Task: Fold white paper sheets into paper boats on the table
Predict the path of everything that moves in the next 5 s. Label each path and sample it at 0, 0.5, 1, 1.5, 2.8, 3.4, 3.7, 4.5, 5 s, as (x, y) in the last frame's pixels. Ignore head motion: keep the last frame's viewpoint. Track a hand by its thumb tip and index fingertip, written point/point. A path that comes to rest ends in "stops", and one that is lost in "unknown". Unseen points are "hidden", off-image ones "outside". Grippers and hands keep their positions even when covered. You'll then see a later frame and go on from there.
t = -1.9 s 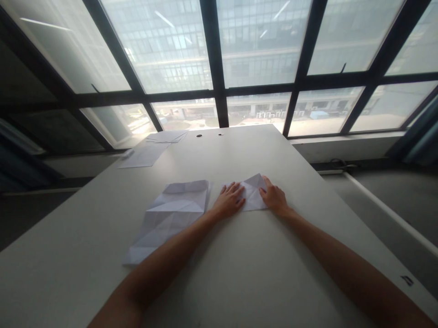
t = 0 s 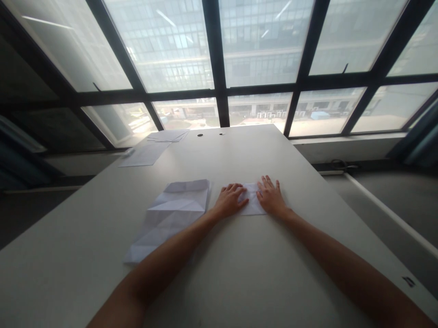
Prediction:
left hand: (248, 199)/(248, 190) (248, 201)/(248, 188) (248, 201)/(248, 188) (249, 201)/(249, 187) (247, 200)/(245, 187) (247, 202)/(247, 187) (243, 195)/(239, 178) (248, 200)/(248, 187) (249, 203)/(251, 190)
right hand: (258, 192)/(257, 183) (264, 186)/(264, 174) (262, 187)/(261, 176) (252, 197)/(247, 186) (264, 186)/(267, 174) (275, 173)/(265, 174) (254, 186)/(246, 181) (250, 200)/(243, 195) (250, 195)/(250, 185)

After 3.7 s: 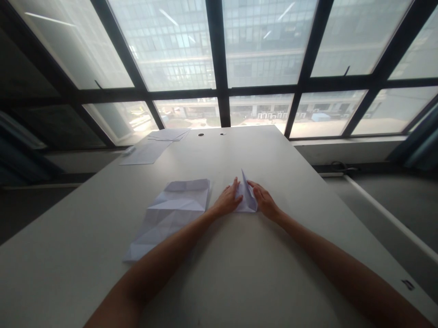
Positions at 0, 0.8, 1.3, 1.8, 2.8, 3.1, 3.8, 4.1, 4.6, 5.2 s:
left hand: (243, 195)/(239, 178) (248, 201)/(248, 188) (249, 204)/(252, 190) (249, 203)/(251, 189) (248, 206)/(253, 193) (249, 206)/(251, 190) stops
right hand: (254, 187)/(246, 182) (250, 201)/(243, 195) (250, 196)/(250, 185) (248, 202)/(249, 186) (252, 192)/(253, 185) (254, 192)/(254, 185) (248, 215)/(245, 190) (251, 200)/(248, 186) (252, 197)/(250, 185) (251, 209)/(248, 188)

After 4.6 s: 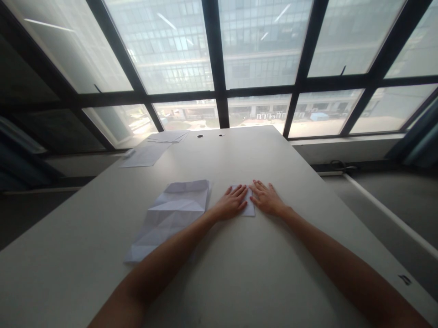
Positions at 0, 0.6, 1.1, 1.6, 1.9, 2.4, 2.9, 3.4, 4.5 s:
right hand: (251, 197)/(249, 185) (250, 209)/(247, 188) (252, 198)/(250, 186) (248, 211)/(242, 196) (249, 204)/(243, 202) (250, 197)/(251, 185) (250, 200)/(248, 186) (251, 218)/(245, 191) (253, 196)/(253, 183)

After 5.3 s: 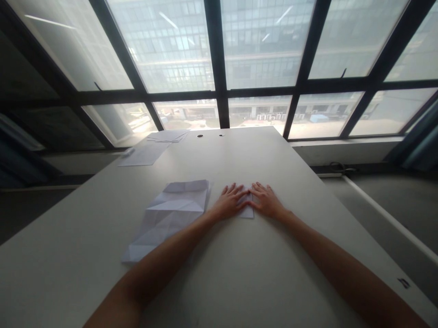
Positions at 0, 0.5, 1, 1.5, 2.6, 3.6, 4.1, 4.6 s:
left hand: (247, 202)/(249, 192) (241, 196)/(236, 183) (237, 189)/(239, 189) (241, 189)/(245, 191) (238, 195)/(240, 190) (244, 200)/(245, 189) (243, 196)/(245, 189) (249, 206)/(248, 189)
right hand: (249, 202)/(247, 189) (249, 204)/(246, 191) (248, 205)/(241, 205) (246, 193)/(249, 204) (261, 188)/(262, 177) (259, 189)/(260, 179) (248, 200)/(242, 202) (249, 202)/(247, 189)

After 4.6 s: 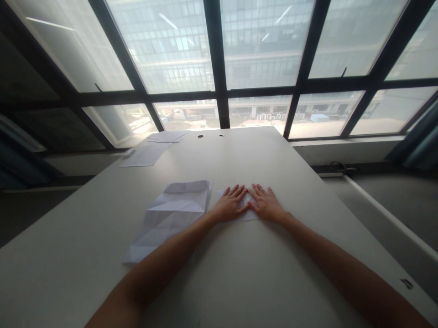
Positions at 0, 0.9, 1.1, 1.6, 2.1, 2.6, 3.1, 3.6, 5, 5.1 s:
left hand: (249, 206)/(249, 189) (248, 203)/(253, 198) (248, 203)/(253, 193) (250, 204)/(244, 187) (249, 204)/(248, 190) (249, 205)/(251, 192) (249, 205)/(254, 196) (243, 198)/(242, 188) (246, 201)/(247, 189) (246, 201)/(247, 189)
right hand: (249, 202)/(248, 189) (251, 203)/(239, 191) (251, 204)/(243, 190) (255, 197)/(254, 187) (258, 196)/(253, 185) (258, 197)/(253, 186) (256, 196)/(257, 186) (258, 196)/(257, 186) (261, 195)/(260, 184) (266, 194)/(263, 182)

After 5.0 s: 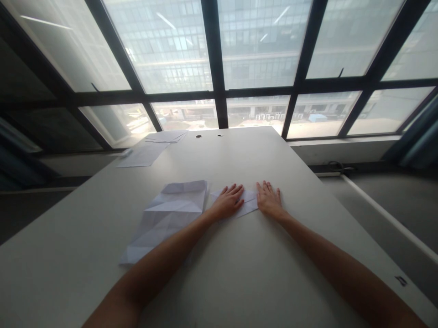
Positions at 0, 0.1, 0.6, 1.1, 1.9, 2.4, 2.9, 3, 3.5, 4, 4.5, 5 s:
white paper sheet: (246, 201) (247, 201) (241, 203) (237, 203) (246, 201) (246, 201) (244, 204) (245, 204) (247, 205) stops
left hand: (244, 201)/(245, 189) (244, 201)/(245, 189) (244, 201)/(248, 190) (238, 194)/(234, 184) (248, 204)/(250, 190) (243, 198)/(246, 192) (242, 199)/(247, 190) (243, 200)/(249, 190) (245, 203)/(252, 192) (249, 204)/(250, 189) (244, 199)/(239, 186) (248, 208)/(252, 193)
right hand: (259, 194)/(258, 184) (264, 194)/(261, 182) (246, 201)/(240, 190) (243, 204)/(240, 193) (250, 200)/(246, 190) (251, 197)/(248, 197) (250, 198)/(245, 196) (250, 198)/(245, 191) (249, 196)/(247, 187) stops

